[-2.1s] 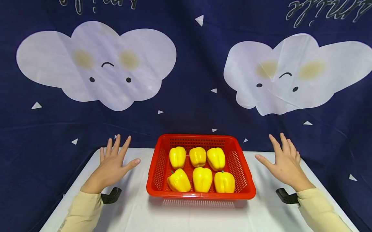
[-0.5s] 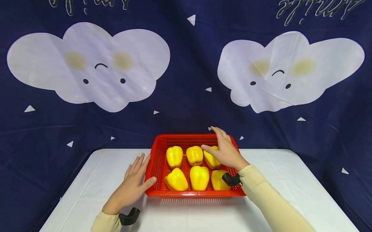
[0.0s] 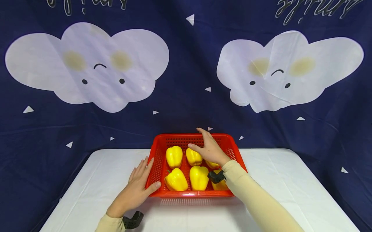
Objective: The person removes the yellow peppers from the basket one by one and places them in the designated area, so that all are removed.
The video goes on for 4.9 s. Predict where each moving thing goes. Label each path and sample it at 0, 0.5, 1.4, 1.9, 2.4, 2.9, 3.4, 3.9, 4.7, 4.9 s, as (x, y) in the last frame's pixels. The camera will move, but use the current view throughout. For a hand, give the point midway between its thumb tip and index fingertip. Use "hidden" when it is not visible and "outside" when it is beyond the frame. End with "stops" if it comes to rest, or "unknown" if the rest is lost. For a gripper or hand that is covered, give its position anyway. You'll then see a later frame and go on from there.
yellow bell pepper: (174, 157) (174, 157) (173, 157) (173, 157) (172, 156) (174, 153) (178, 150) (184, 150) (204, 149) (209, 149)
right hand: (193, 137) (183, 141) (174, 154) (173, 156) (172, 156) (175, 152) (178, 149) (184, 149) (205, 148) (210, 148)

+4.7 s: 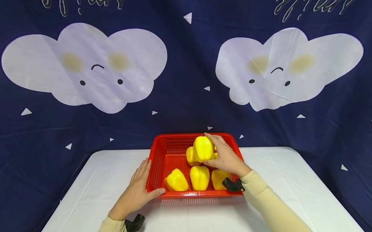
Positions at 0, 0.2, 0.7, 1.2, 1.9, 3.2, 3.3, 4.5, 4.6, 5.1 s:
yellow bell pepper: (203, 149) (208, 149) (221, 147) (234, 146) (246, 145) (250, 151) (250, 151) (248, 155) stops
right hand: (205, 148) (210, 147) (224, 146) (238, 145) (249, 144) (254, 149) (254, 150) (251, 155) stops

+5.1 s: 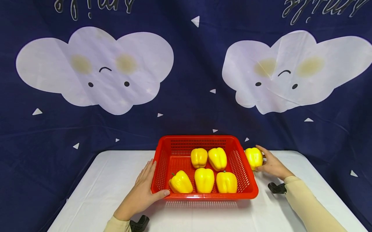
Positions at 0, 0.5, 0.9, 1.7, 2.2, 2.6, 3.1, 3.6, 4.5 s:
right hand: (257, 159) (257, 157) (258, 148) (238, 141) (222, 143) (212, 145) (204, 150) (200, 153) (199, 157)

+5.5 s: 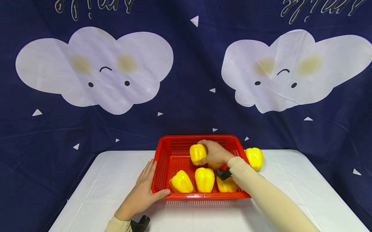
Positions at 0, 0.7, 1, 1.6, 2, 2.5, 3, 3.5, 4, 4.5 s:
yellow bell pepper: (199, 155) (204, 152) (208, 152) (223, 151) (230, 150) (240, 150) (249, 150) (258, 151) (265, 151) (270, 152)
right hand: (198, 153) (204, 151) (209, 151) (224, 150) (232, 149) (242, 149) (252, 149) (261, 149) (268, 149) (273, 151)

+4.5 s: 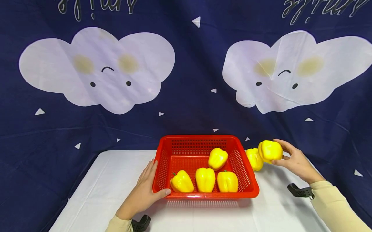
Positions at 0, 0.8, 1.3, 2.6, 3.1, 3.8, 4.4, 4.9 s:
yellow bell pepper: (270, 152) (276, 155) (277, 157) (275, 162) stops
right hand: (274, 151) (279, 154) (279, 157) (278, 161) (277, 161) (276, 160) (274, 150) (260, 144)

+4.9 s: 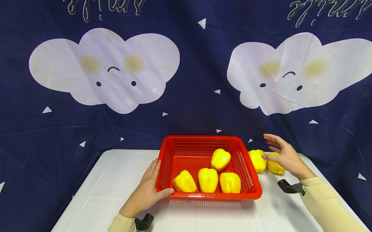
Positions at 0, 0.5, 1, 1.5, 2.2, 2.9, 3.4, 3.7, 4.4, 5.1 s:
right hand: (264, 146) (248, 146) (234, 147) (225, 149) (219, 156) (219, 159) (219, 159) (219, 159) (218, 159) (220, 154)

